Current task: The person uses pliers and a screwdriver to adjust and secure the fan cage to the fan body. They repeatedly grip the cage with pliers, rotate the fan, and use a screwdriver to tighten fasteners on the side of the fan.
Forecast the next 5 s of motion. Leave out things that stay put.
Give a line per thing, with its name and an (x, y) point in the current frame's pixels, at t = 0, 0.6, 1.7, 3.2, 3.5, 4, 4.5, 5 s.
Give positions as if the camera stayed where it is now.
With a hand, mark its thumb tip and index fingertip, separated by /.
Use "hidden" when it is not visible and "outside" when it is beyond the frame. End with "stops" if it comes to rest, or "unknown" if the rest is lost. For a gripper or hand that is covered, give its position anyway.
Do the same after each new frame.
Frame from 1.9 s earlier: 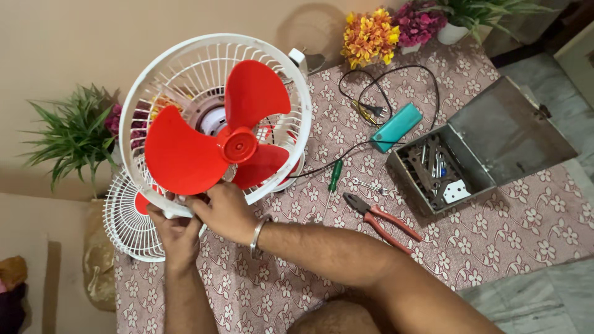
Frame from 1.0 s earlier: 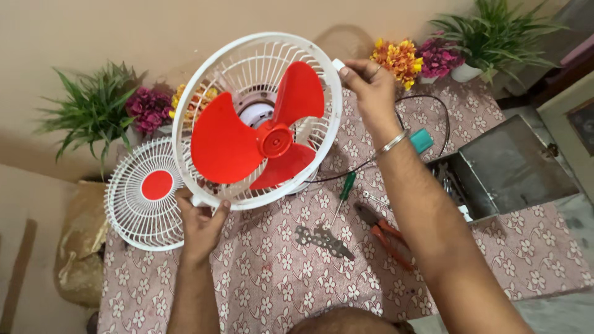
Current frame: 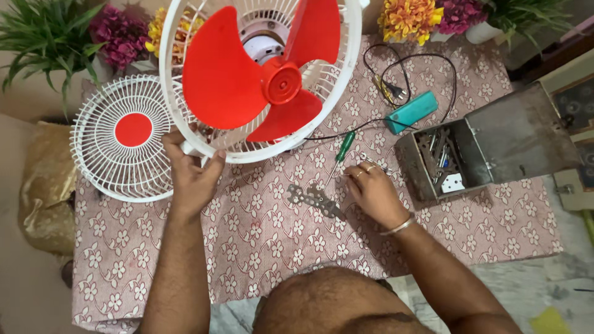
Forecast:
white table fan with red blades: (265, 70) (266, 72) (268, 71) (279, 57) stops
red-handled pliers: (377, 195) (377, 195) (377, 195) (260, 171) (248, 158) stops
flat multi-hole wrench: (308, 198) (300, 194) (284, 216) stops
flat open-ended spanner: (329, 206) (316, 199) (312, 198) hidden (274, 225) (274, 225) (274, 225) hidden
right hand: (348, 182)/(348, 173) (320, 196)/(318, 193) (323, 206)/(328, 199) (265, 184)/(260, 184) (250, 176)/(252, 176) (249, 175)/(255, 173) stops

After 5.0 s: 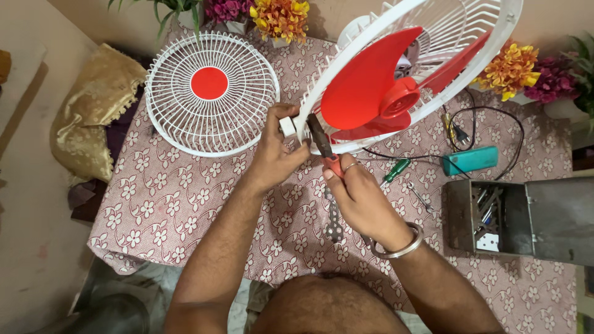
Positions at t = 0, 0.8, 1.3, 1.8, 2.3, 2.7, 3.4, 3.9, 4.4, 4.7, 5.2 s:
white table fan with red blades: (405, 76) (403, 74) (400, 75) (400, 79) (399, 76) (397, 76) (397, 77) (396, 75) stops
red-handled pliers: (328, 156) (325, 156) (324, 158) (326, 164) (329, 165) (329, 163) (329, 161) (328, 159) (340, 157) (348, 186) (398, 217)
left hand: (306, 143)/(295, 108) (306, 143)/(293, 107) (301, 142)/(295, 112) (302, 94)/(307, 104) (289, 105)/(305, 98) (288, 106)/(303, 96) (290, 104)/(302, 97) (289, 103)/(306, 104) (288, 107)/(302, 98) (290, 105)/(305, 105) (285, 107)/(296, 109)
right hand: (328, 173)/(336, 174) (327, 178)/(335, 177) (327, 179)/(336, 177) (324, 179)/(334, 176) (330, 179)/(331, 185) (331, 179)/(339, 179) (329, 178)/(341, 174) (325, 177)/(339, 175) (343, 170)/(350, 169) (350, 210)/(339, 188) (394, 228)/(391, 222)

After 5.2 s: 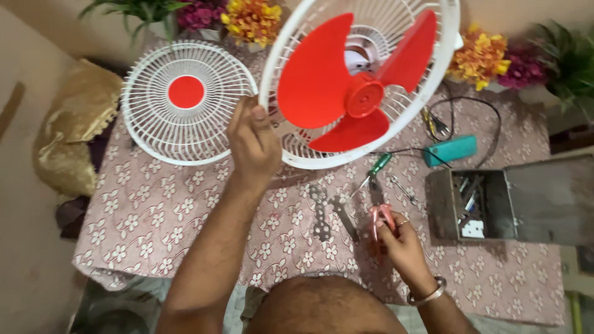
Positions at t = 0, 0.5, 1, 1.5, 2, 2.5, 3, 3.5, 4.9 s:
white table fan with red blades: (359, 76) (357, 82) (360, 78) (361, 77) (365, 66) (360, 61) (362, 63) (356, 66) (382, 92)
red-handled pliers: (381, 212) (405, 216) (402, 212) stops
left hand: (257, 111)/(271, 113) (268, 109)/(274, 104) (262, 107)/(256, 87) (263, 108)/(275, 95) (288, 145)/(272, 90) (288, 135)/(272, 92) (288, 132)/(272, 91) (288, 139)/(278, 102) (306, 147)/(304, 109)
right hand: (379, 223)/(377, 217) (406, 236)/(415, 219) (400, 227)/(409, 212) (328, 186)/(331, 169) (309, 145)/(309, 136) (310, 132)/(302, 115) (354, 123)/(362, 113) (364, 94)/(362, 93) (361, 88)/(365, 73)

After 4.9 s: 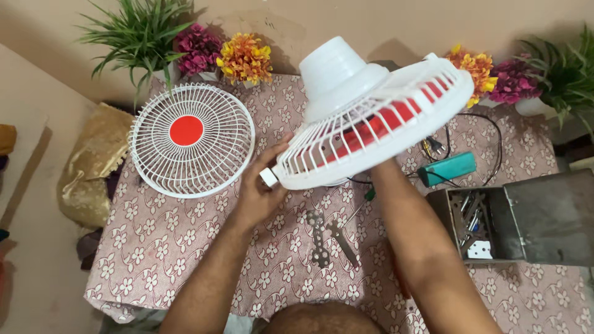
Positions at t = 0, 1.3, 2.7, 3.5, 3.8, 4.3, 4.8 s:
white table fan with red blades: (367, 121) (336, 95) (361, 116) (362, 127) (359, 127) (357, 127) (345, 124)
left hand: (293, 181)/(287, 146) (280, 172)/(255, 140) (314, 152)/(327, 120) (271, 185)/(266, 138) (274, 180)/(267, 143) (274, 176)/(273, 142) (277, 190)/(252, 133)
right hand: (350, 116)/(352, 101) (314, 175)/(319, 155) (395, 150)/(391, 139) (445, 101)/(434, 92) (444, 108)/(431, 96) (440, 110)/(428, 98) (474, 64)/(447, 55)

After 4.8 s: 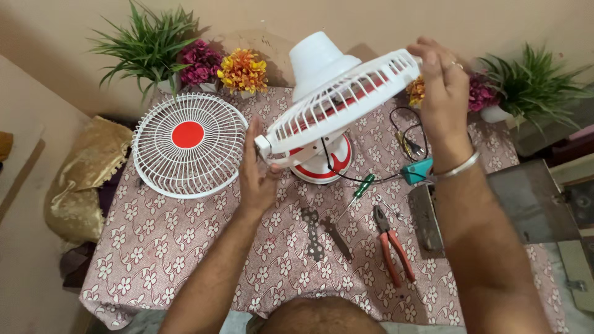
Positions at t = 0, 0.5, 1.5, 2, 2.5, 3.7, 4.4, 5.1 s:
white table fan with red blades: (332, 107) (333, 102) (317, 118) (309, 131) (305, 121) (323, 108) (323, 109) (333, 115)
left hand: (274, 165)/(251, 120) (281, 151)/(266, 123) (250, 170)/(253, 165) (241, 164)/(237, 148) (240, 162)/(237, 148) (264, 150)/(266, 150) (264, 153)/(265, 149) (267, 159)/(269, 157)
right hand: (432, 54)/(412, 50) (349, 185)/(353, 181) (397, 99)/(372, 96) (380, 96)/(362, 90) (373, 88)/(366, 87) (356, 166)/(354, 156) (351, 152)/(356, 139) (423, 122)/(383, 117)

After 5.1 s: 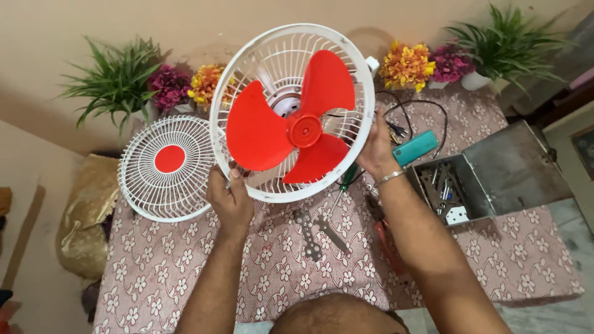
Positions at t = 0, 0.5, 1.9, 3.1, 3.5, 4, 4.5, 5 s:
white table fan with red blades: (293, 115) (293, 111) (294, 102) (297, 105) (296, 107) (294, 115) stops
red-handled pliers: (382, 229) (382, 229) (382, 229) (382, 229) (382, 229) (370, 221) (379, 215) (377, 219)
left hand: (232, 171)/(235, 169) (232, 168)/(235, 167) (237, 172)/(231, 156) (241, 174)/(233, 156) (239, 173)/(232, 157) (258, 173)/(236, 156) stops
right hand: (387, 105)/(348, 107) (383, 102)/(351, 98) (252, 166)/(237, 149) (256, 163)/(243, 153) (254, 168)/(245, 155) (375, 229)/(383, 219) (383, 239)/(393, 223) (381, 197)/(383, 189)

